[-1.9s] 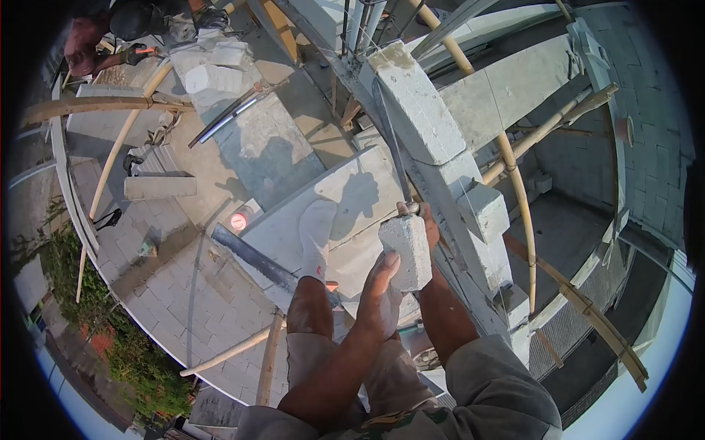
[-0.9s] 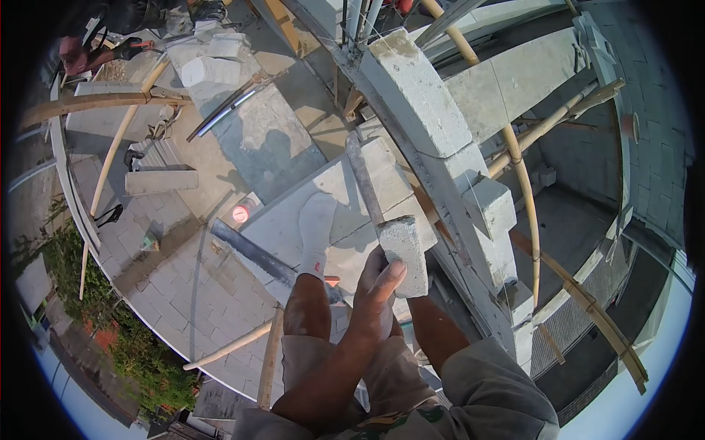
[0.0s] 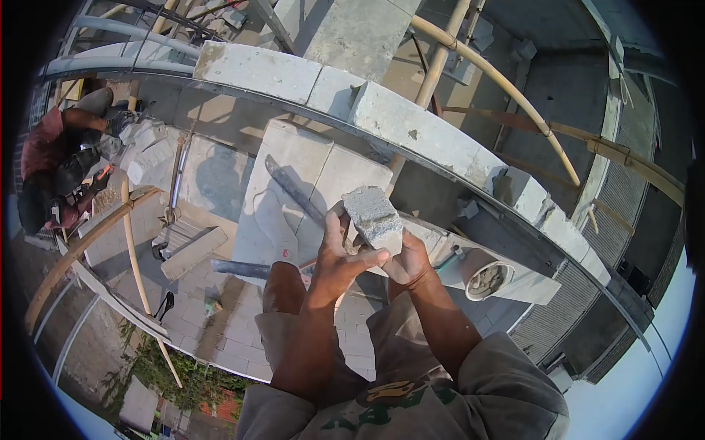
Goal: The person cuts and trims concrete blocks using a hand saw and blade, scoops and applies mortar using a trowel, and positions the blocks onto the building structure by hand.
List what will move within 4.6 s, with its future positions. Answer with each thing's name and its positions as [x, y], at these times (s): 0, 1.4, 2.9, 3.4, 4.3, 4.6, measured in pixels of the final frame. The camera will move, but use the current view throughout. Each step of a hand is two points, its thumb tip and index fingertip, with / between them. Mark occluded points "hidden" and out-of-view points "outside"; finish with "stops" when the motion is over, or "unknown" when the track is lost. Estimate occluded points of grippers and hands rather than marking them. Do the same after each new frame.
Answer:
small white concrete block: [372, 218] [473, 266] [479, 263] [519, 290] [603, 317] [620, 326]
wooden-handled mortar trowel: [484, 282] [484, 282] [495, 295] [504, 327] [591, 334] [601, 347]
left hand: [384, 255]/[356, 201] [473, 278]/[469, 261] [479, 272]/[478, 257] [516, 296]/[520, 283] [596, 332]/[606, 305] [613, 343]/[622, 314]
right hand: [404, 220]/[370, 211] [480, 285]/[477, 288] [489, 308]/[486, 305] [492, 352]/[487, 345] [556, 374]/[564, 364] [564, 388]/[574, 375]

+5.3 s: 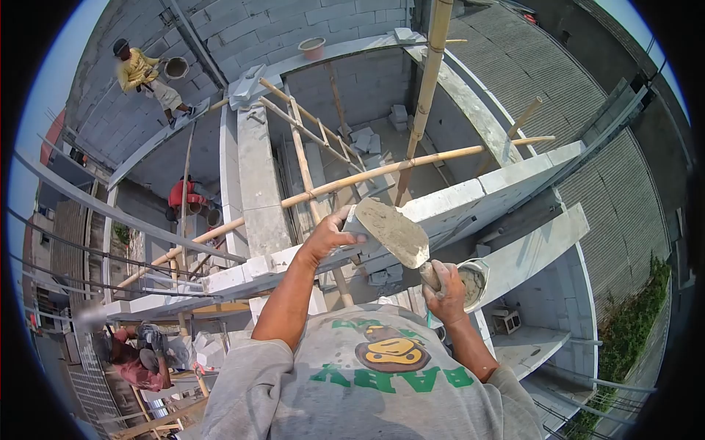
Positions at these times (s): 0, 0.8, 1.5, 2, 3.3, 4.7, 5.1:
small white concrete block: [355, 223] [356, 255] [356, 241] [340, 222] [334, 225] [334, 232] [358, 269]
wooden-handled mortar trowel: [397, 235] [385, 236] [406, 242] [370, 219] [387, 248] [426, 262] [469, 294]
left hand: [360, 241]/[364, 209] [343, 258]/[357, 228] [345, 264]/[350, 229] [362, 234]/[346, 211] [340, 247]/[327, 218] [336, 249]/[326, 228] [362, 266]/[356, 262]
right hand: [427, 286]/[434, 261] [436, 276]/[434, 249] [445, 288]/[446, 264] [407, 272]/[411, 246] [433, 285]/[429, 299] [438, 289]/[439, 298] [463, 305]/[461, 311]

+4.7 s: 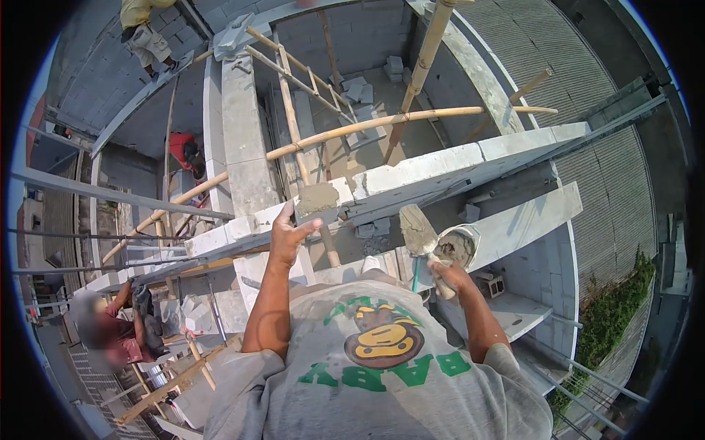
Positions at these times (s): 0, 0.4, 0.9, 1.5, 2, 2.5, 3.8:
small white concrete block: [319, 202] [346, 241] [321, 228] [227, 261] [195, 277] [178, 248] [182, 250]
wooden-handled mortar trowel: [420, 234] [460, 265] [431, 231] hidden hidden hidden hidden
left hand: [321, 224]/[310, 197] [350, 238]/[343, 231] [304, 228]/[315, 224] [223, 273]/[233, 261] [196, 291]/[203, 280] [210, 291]/[219, 290] [193, 253]/[184, 256]
right hand: [430, 264]/[431, 273] [453, 276]/[451, 281] [370, 247]/[377, 227] [228, 264]/[235, 251] [189, 266]/[203, 272] [176, 251]/[174, 236] [177, 253]/[183, 243]

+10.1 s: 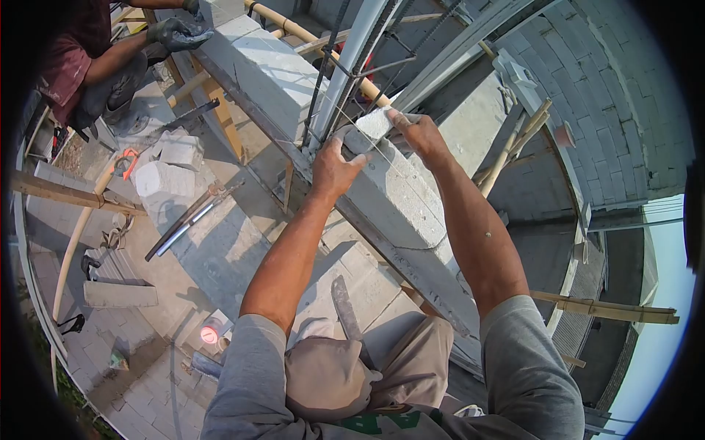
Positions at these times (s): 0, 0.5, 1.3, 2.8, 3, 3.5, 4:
small white concrete block: [368, 130] [369, 130] [369, 130] [384, 252] [361, 254] [368, 271] [430, 330]
left hand: [368, 157]/[350, 131] [369, 157]/[350, 132] [369, 162]/[345, 128] [383, 281]/[384, 246] [363, 281]/[357, 248] [365, 293]/[362, 274] [428, 344]/[427, 323]
right hand: [388, 114]/[392, 127] [390, 111]/[391, 125] [392, 112]/[393, 127] [394, 282]/[386, 251] [354, 323]/[373, 305] [402, 335]/[408, 326] [446, 410]/[441, 414]

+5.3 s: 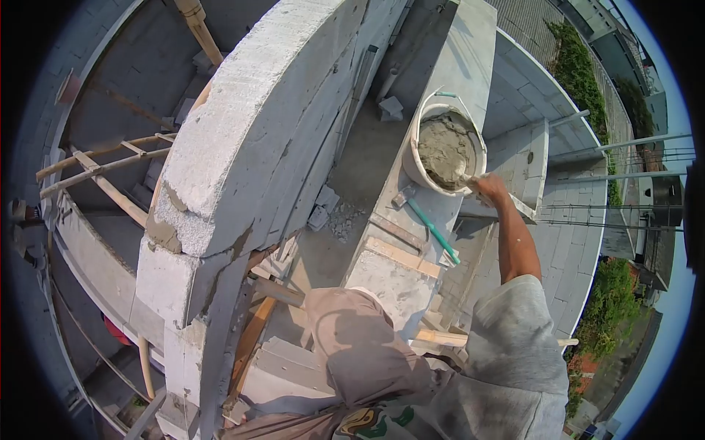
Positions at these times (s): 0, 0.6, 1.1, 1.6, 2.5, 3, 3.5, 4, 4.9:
wooden-handled mortar trowel: [452, 170] [373, 412] outside outside outside outside outside outside outside
left hand: [255, 382]/[245, 374] outside/[239, 438] outside stops
right hand: [469, 181]/[476, 188] [367, 393]/[375, 380] outside outside outside outside outside outside outside

